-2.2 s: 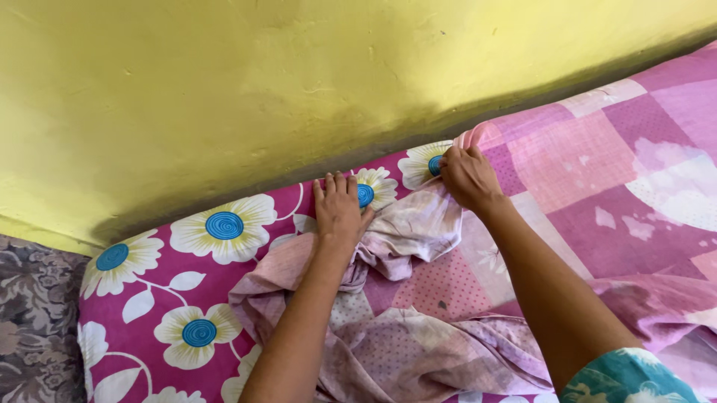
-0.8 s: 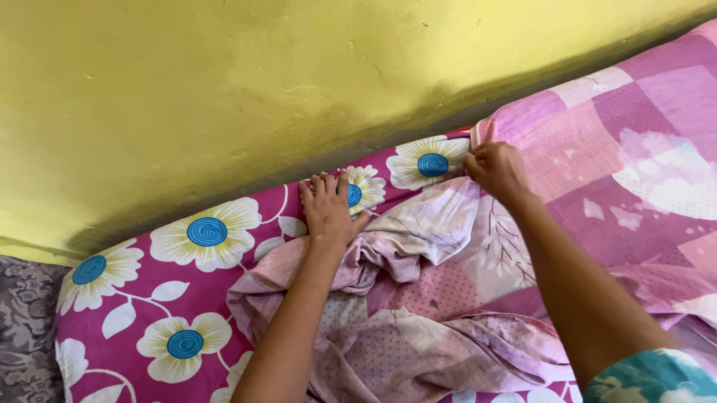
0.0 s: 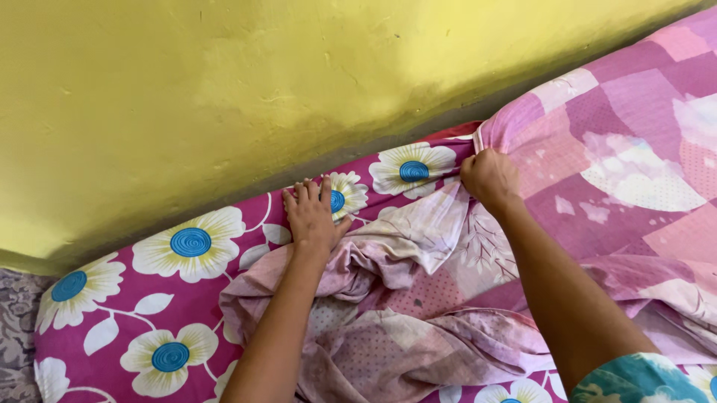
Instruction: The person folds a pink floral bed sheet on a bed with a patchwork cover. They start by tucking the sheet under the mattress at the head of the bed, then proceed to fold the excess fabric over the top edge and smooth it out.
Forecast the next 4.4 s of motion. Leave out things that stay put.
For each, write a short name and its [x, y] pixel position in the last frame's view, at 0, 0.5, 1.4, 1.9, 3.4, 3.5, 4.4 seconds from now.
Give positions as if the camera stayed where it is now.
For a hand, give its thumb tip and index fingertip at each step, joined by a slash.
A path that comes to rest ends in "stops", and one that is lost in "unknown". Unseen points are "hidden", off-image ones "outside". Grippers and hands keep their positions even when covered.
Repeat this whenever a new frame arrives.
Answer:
pink patchwork bed sheet: [571, 207] [572, 212] [545, 201] [514, 260] [690, 223] outside outside
left hand: [351, 221]/[323, 175] [342, 222]/[320, 178] [314, 284]/[293, 247] [308, 360]/[286, 270] [468, 235]/[493, 196] [495, 234]/[524, 192] [661, 245]/outside
right hand: [470, 155]/[479, 169] [441, 206]/[450, 209] [400, 253]/[390, 225] [373, 330]/[355, 240] [550, 213]/[541, 204] [601, 211]/[583, 204] outside

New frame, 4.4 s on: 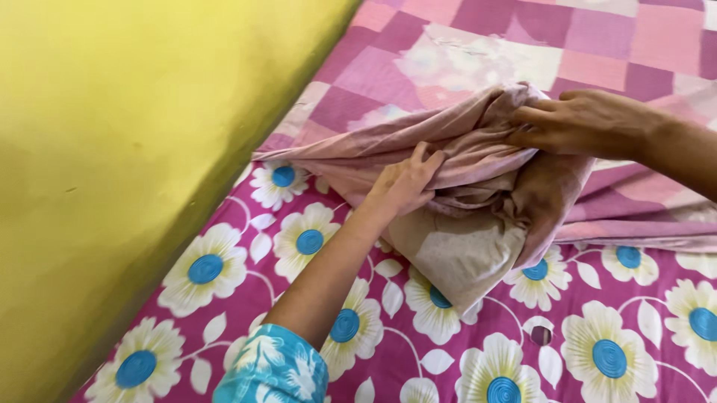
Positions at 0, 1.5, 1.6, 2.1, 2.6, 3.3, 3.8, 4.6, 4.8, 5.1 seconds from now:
pink patchwork bed sheet: [493, 123] [520, 135] [520, 136] [523, 145] [526, 136] [527, 116] [506, 121] [506, 124] [511, 115] [516, 108]
left hand: [431, 193]/[444, 153] [468, 182]/[471, 155] [465, 184]/[468, 159] [452, 250]/[467, 198] [463, 194]/[462, 182] [490, 135]/[522, 101] [482, 136]/[492, 89] [459, 160]/[471, 124] [443, 171]/[458, 133] [395, 179]/[405, 139]
right hand: [558, 134]/[506, 133] [510, 179]/[501, 159] [500, 186]/[502, 164] [488, 221]/[487, 194] [488, 230]/[489, 180] [550, 109]/[553, 101] [532, 91]/[529, 97] [508, 150]/[508, 126] [516, 155]/[513, 132] [518, 135]/[515, 132]

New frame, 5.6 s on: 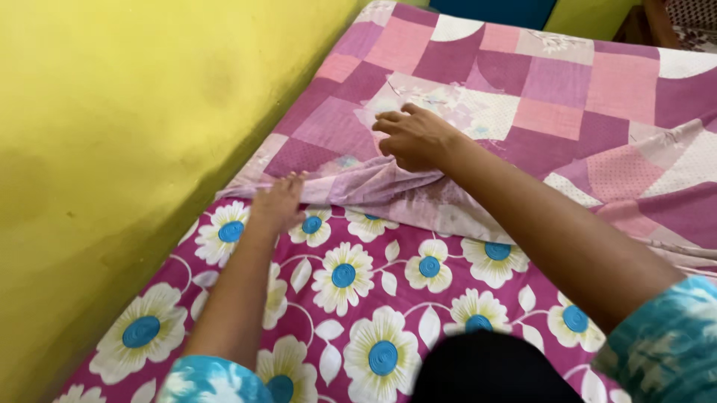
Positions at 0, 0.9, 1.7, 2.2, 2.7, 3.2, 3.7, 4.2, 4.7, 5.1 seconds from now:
pink patchwork bed sheet: [493, 129] [493, 129] [433, 113] [392, 113] [387, 113] [395, 119] [387, 116] [390, 110] [388, 114] [396, 111]
left hand: [303, 213]/[300, 169] [270, 200]/[266, 164] [262, 196]/[259, 161] [237, 184]/[238, 181] [255, 176]/[249, 162] [248, 165]/[246, 163] [263, 140]/[263, 132] [267, 155]/[259, 136] [271, 137]/[267, 133] [299, 119]/[294, 111]
right hand: [397, 152]/[392, 153] [362, 158]/[352, 154] [334, 145]/[315, 135] [261, 193]/[249, 176] [286, 161]/[276, 153] [283, 161]/[278, 151] [276, 151]/[266, 129] [283, 148]/[284, 143] [297, 130]/[299, 107] [307, 126]/[309, 122]

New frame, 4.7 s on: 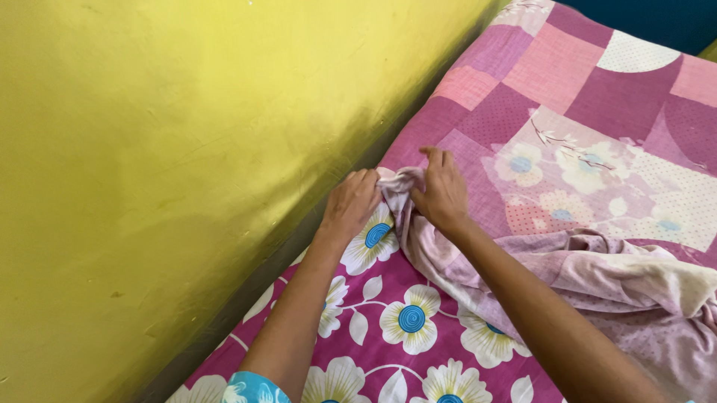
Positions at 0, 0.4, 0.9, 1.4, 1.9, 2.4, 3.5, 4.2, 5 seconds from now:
pink patchwork bed sheet: [560, 201] [585, 209] [607, 210] [647, 178] [645, 177] [628, 177] outside hidden hidden
left hand: [378, 188]/[374, 181] [427, 181]/[420, 165] [418, 185]/[422, 164] [420, 141]/[424, 116] [415, 163]/[440, 128] [408, 168]/[432, 131] [519, 186]/[594, 117] unknown
right hand: [412, 184]/[422, 153] [431, 187]/[433, 179] [446, 188]/[452, 181] [532, 136]/[506, 134] [470, 171]/[468, 164] [461, 220]/[448, 196] outside unknown

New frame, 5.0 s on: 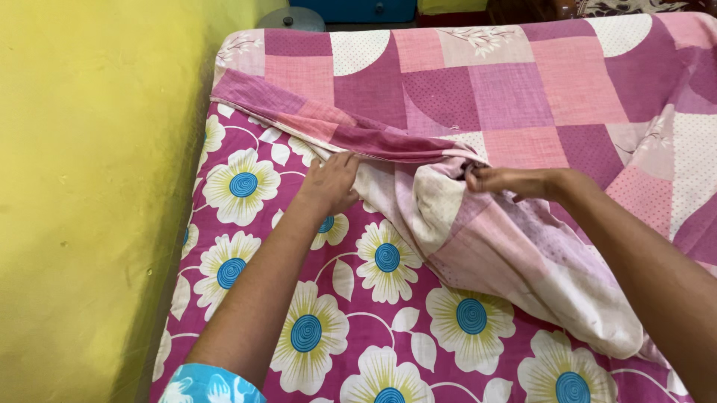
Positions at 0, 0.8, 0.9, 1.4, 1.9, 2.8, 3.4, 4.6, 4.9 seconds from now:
pink patchwork bed sheet: [504, 157] [519, 156] [520, 151] [513, 145] [524, 135] [422, 104] stops
left hand: [353, 195]/[357, 156] [353, 201]/[355, 162] [354, 201]/[356, 162] [358, 201]/[360, 165] [348, 202]/[350, 164] [160, 192]/[136, 140] [149, 153]/[127, 100] [145, 64]/[128, 17] [150, 50]/[137, 9]
right hand: [470, 186]/[470, 176] [479, 216]/[470, 190] [491, 196]/[490, 177] [511, 146]/[516, 129] [483, 188]/[483, 151] [257, 180]/[256, 143] [246, 109]/[242, 80] [214, 27]/[198, 2] [224, 26]/[208, 0]

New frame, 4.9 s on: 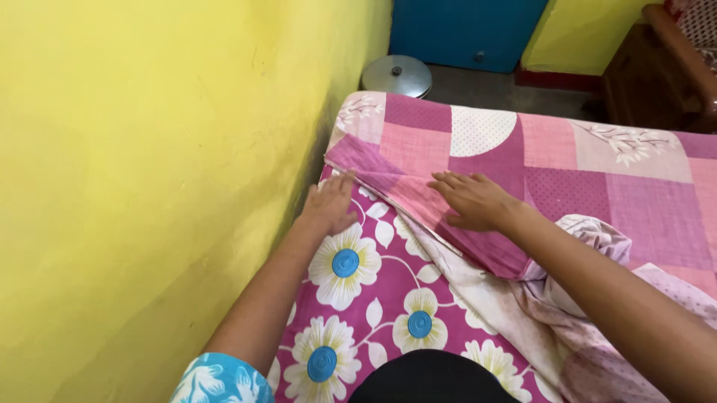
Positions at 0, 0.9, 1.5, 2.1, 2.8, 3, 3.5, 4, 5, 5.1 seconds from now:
pink patchwork bed sheet: [549, 213] [549, 213] [549, 213] [458, 75] [459, 78] [462, 78] [453, 72] [469, 65] [458, 59] [457, 59]
left hand: [355, 219]/[349, 171] [376, 153]/[370, 115] [371, 122]/[368, 90] [347, 82]/[345, 71] [348, 82]/[345, 77] [354, 73]/[350, 72] [368, 53]/[367, 52] [374, 42]/[372, 34] [391, 30]/[391, 25] [388, 29]/[388, 22]
right hand: [448, 220]/[432, 183] [421, 131]/[417, 105] [419, 95]/[404, 70] [366, 85]/[365, 76] [372, 73]/[369, 70] [375, 74]/[370, 67] [370, 61]/[367, 56] [396, 40]/[397, 45] [386, 32]/[382, 25] [388, 28]/[385, 26]

